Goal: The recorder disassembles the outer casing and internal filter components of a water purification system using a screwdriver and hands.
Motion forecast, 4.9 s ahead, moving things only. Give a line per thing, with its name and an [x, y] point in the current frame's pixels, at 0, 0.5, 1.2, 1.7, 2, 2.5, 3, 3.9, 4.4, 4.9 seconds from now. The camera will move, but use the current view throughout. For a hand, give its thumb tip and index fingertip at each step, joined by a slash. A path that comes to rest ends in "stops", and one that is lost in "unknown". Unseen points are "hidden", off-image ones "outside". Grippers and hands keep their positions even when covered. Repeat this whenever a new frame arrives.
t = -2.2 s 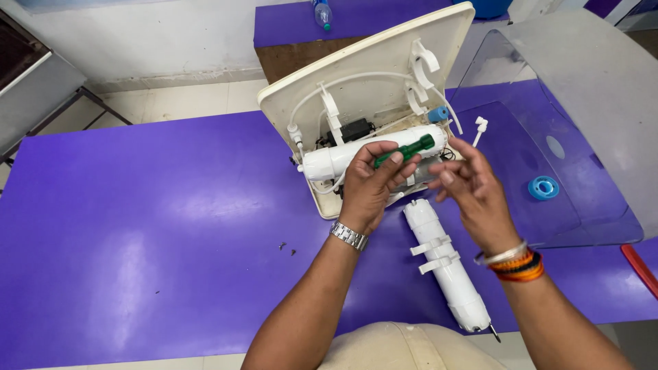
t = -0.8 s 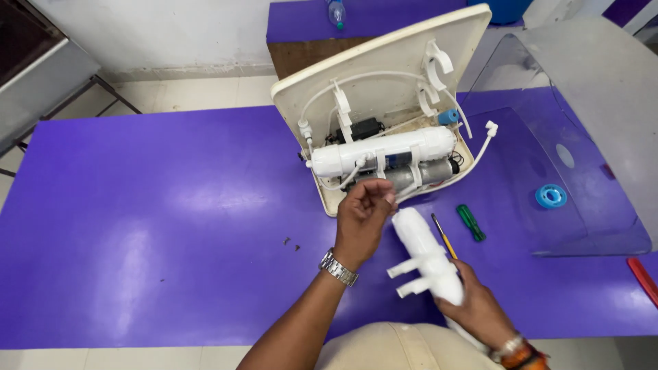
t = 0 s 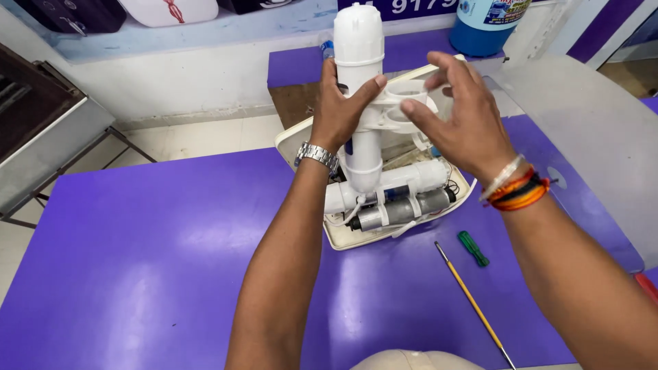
white filter cartridge: [361, 101] [363, 119] [353, 114] [356, 118] [357, 117] [351, 117] [353, 111] [362, 119] [360, 120] [452, 222]
white double filter clip: [396, 92] [388, 112] [532, 152] [504, 242] [506, 257] stops
white double filter clip: [393, 119] [382, 136] [379, 133] [382, 133] [382, 135] [370, 126] [394, 140] [501, 245] [514, 252] [514, 252]
left hand: [380, 80]/[353, 63] [386, 92]/[365, 78] [370, 90]/[359, 80] [371, 89]/[358, 79] [376, 91]/[360, 82] [376, 95]/[357, 79] [375, 103]/[360, 85] [367, 79]/[359, 83] [358, 67]/[361, 84] [330, 59]/[367, 84]
right hand: [409, 109]/[433, 52] [382, 121]/[389, 101] [527, 175]/[537, 146] [493, 243]/[528, 231] [460, 181]/[487, 142] [358, 140]/[383, 128] [394, 159]/[410, 135] [482, 237]/[515, 218] [355, 162]/[362, 142] [468, 286]/[457, 237]

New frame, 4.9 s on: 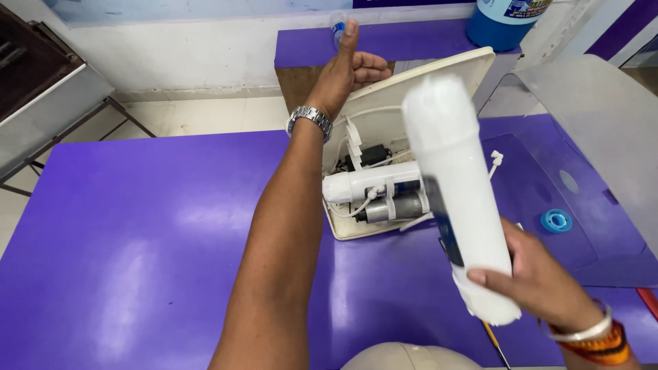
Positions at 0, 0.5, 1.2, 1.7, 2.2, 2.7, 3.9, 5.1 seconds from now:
white filter cartridge: [460, 200] [370, 291] [355, 282] stops
small white elbow connector: [375, 192] [375, 192] [375, 192] [382, 178] [380, 158] [375, 163] [379, 166] [419, 162]
short white tube with elbow: [350, 214] [350, 214] [350, 214] [355, 198] [373, 170] [369, 172] [371, 174] [367, 169]
left hand: [346, 32]/[381, 64] [369, 47]/[382, 70] [394, 76]/[387, 72] [372, 125]/[374, 115] [374, 176]/[374, 170] [370, 175]/[371, 174] [370, 176]/[370, 171] [364, 175]/[368, 173]
right hand: [468, 271]/[460, 224] [395, 320]/[389, 287] [436, 202]/[439, 182] [382, 191]/[376, 182] [380, 170]/[378, 156] [377, 169]/[373, 159] [371, 174]/[374, 163] [416, 167]/[407, 158]

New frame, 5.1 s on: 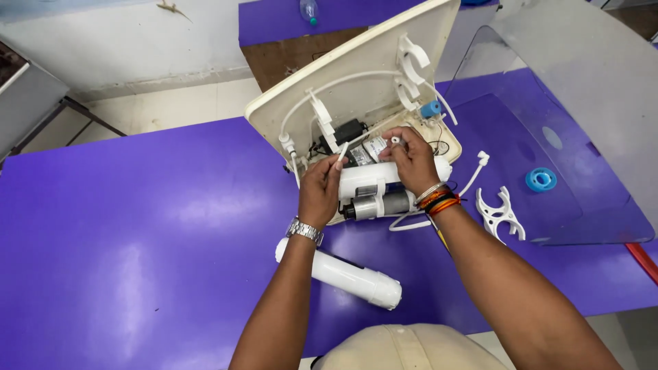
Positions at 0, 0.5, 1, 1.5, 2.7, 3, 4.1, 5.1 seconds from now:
white filter cartridge: [385, 177] [385, 177] [385, 177] [385, 177] [377, 180] [372, 185] [380, 191] [392, 199]
steel UV chamber: [391, 205] [391, 205] [391, 205] [391, 205] [389, 209] [384, 215] [392, 208] [397, 223]
small white elbow connector: [395, 141] [459, 192] [401, 269] [382, 271] stops
short white tube with elbow: [340, 156] [324, 156] [290, 164] [297, 197] [303, 176] [303, 178] [307, 185] [318, 181]
long white tube with elbow: [468, 186] [468, 186] [468, 186] [468, 186] [448, 204] [463, 189] [437, 201] [443, 223]
left hand: [339, 162]/[343, 159] [327, 165]/[330, 159] [293, 167]/[299, 167] [288, 189]/[303, 206] [323, 200]/[300, 182] [324, 194]/[301, 184] [301, 174]/[257, 145] [303, 172]/[255, 141]
right hand: [393, 144]/[384, 136] [462, 192]/[452, 184] [399, 274]/[399, 264] [428, 255]/[424, 246] [475, 183]/[511, 168] [398, 200]/[401, 158] [309, 212]/[320, 182] [315, 201]/[319, 197]

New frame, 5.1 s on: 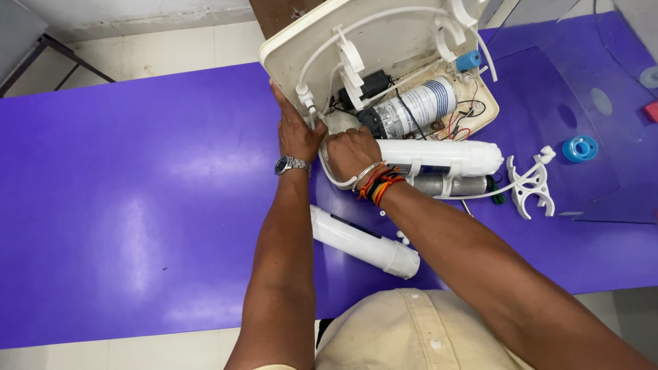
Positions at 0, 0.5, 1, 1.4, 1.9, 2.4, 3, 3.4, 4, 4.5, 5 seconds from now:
white filter cartridge: [424, 157] [433, 144] [434, 143] [424, 151] [423, 154] [417, 148] [415, 156] [415, 152] [411, 152] [416, 202] [416, 208]
steel UV chamber: [442, 186] [465, 175] [472, 173] [429, 182] [430, 181] [433, 175] [431, 183] [433, 179] [426, 177] [439, 187] [452, 197]
yellow screwdriver shaft: [466, 209] [466, 209] [466, 209] [466, 209] [492, 251] [523, 140] [503, 126] [506, 121] [446, 150] [444, 175] [451, 170]
short white tube with elbow: [338, 134] [345, 132] [347, 122] [342, 134] [339, 117] [331, 123] [329, 130] [328, 122] [331, 119] [344, 167] [340, 177]
long white tube with elbow: [504, 189] [515, 174] [518, 170] [509, 176] [503, 182] [490, 176] [497, 181] [498, 180] [526, 151] [523, 253] [510, 260]
left hand: [320, 123]/[267, 83] [321, 122]/[274, 89] [364, 140]/[364, 158] [368, 142]/[361, 153] [361, 147]/[353, 138] [354, 149]/[346, 142] [351, 156]/[345, 144] [358, 163]/[345, 142] [356, 128]/[352, 153] [365, 182]/[365, 154] [375, 190]/[356, 166]
right hand: [333, 156]/[337, 152] [347, 153]/[343, 121] [359, 161]/[348, 93] [420, 156]/[413, 132] [484, 249]/[494, 242] [522, 144]/[528, 143] [488, 132]/[495, 128] [506, 128]/[514, 117] [426, 148]/[422, 134] [423, 173]/[421, 156] [418, 179]/[414, 161]

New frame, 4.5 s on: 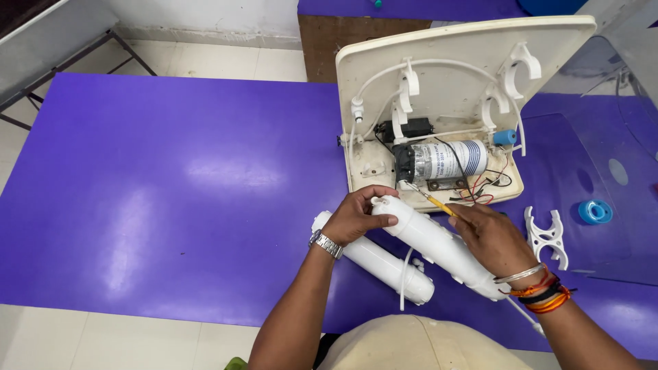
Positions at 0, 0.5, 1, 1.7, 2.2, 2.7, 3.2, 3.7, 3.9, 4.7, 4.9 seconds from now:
white filter cartridge: [438, 247] [435, 252] [437, 257] [439, 261] [427, 253] [423, 254] [443, 253] [470, 182] [458, 152] [441, 187] [441, 186]
steel UV chamber: [451, 237] [462, 249] [458, 253] hidden hidden [441, 243] [453, 227] [466, 208] [462, 181] [457, 214] [455, 214]
yellow screwdriver shaft: [475, 226] [484, 224] [433, 179] [465, 205] [464, 240] [496, 286] [527, 278] [567, 190] [554, 144] [537, 194] [539, 201]
short white tube with elbow: [376, 201] [368, 210] [371, 216] [368, 213] [362, 206] [361, 192] [363, 189] [368, 199] [370, 196] [381, 226] [375, 223]
long white tube with elbow: [527, 314] [512, 320] [511, 322] [514, 324] [511, 326] [473, 245] [519, 251] [580, 258] [567, 197] [571, 196] [572, 191]
left hand: [395, 219]/[396, 193] [401, 228]/[385, 202] [405, 230]/[382, 196] [401, 232]/[373, 202] [366, 213]/[365, 205] [357, 199]/[358, 201] [359, 197]/[362, 202] [363, 202]/[361, 202] [365, 204]/[361, 202] [376, 217]/[366, 215] [370, 217]/[358, 213]
right hand: [451, 221]/[450, 205] [449, 225]/[445, 208] [407, 196]/[402, 194] [411, 223]/[390, 213] [429, 234]/[430, 227] [443, 299]/[471, 259] [473, 292]/[479, 252] [507, 230]/[500, 183] [505, 187]/[494, 143] [482, 196]/[493, 170] [484, 199]/[496, 173]

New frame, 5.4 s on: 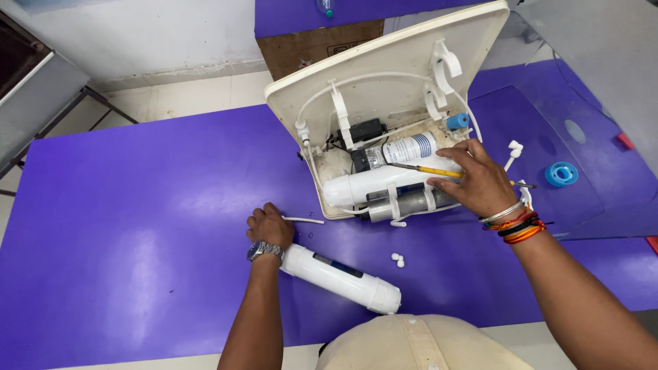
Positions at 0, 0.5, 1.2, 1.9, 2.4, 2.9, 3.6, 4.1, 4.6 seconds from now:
white filter cartridge: [393, 180] [395, 184] [410, 171] [402, 171] [403, 209] [405, 228] [401, 228] [403, 232] [389, 236]
steel UV chamber: [411, 202] [436, 199] [430, 203] [420, 191] [400, 191] [411, 198] [413, 198] [417, 199] [421, 204]
yellow screwdriver shaft: [463, 176] [527, 227] [515, 234] [510, 213] [573, 231] [590, 246] [471, 283] [561, 275] [538, 251]
long white tube with elbow: [509, 162] [489, 189] [504, 184] [486, 144] [514, 180] [507, 198] [498, 199] [503, 204] [512, 199]
left hand: [284, 219]/[273, 210] [440, 193]/[432, 156] [424, 191]/[426, 150] [421, 184]/[411, 136] [452, 219]/[459, 168] [454, 236]/[451, 199] [464, 221]/[449, 203] [453, 240]/[452, 200] [433, 260]/[437, 210]
right hand: [432, 184]/[442, 154] [509, 210]/[507, 203] [506, 230]/[499, 219] [505, 211]/[503, 193] [552, 220]/[547, 199] [554, 237]/[542, 221] [469, 243]/[486, 244] [544, 256]/[547, 245] [537, 251]/[555, 244]

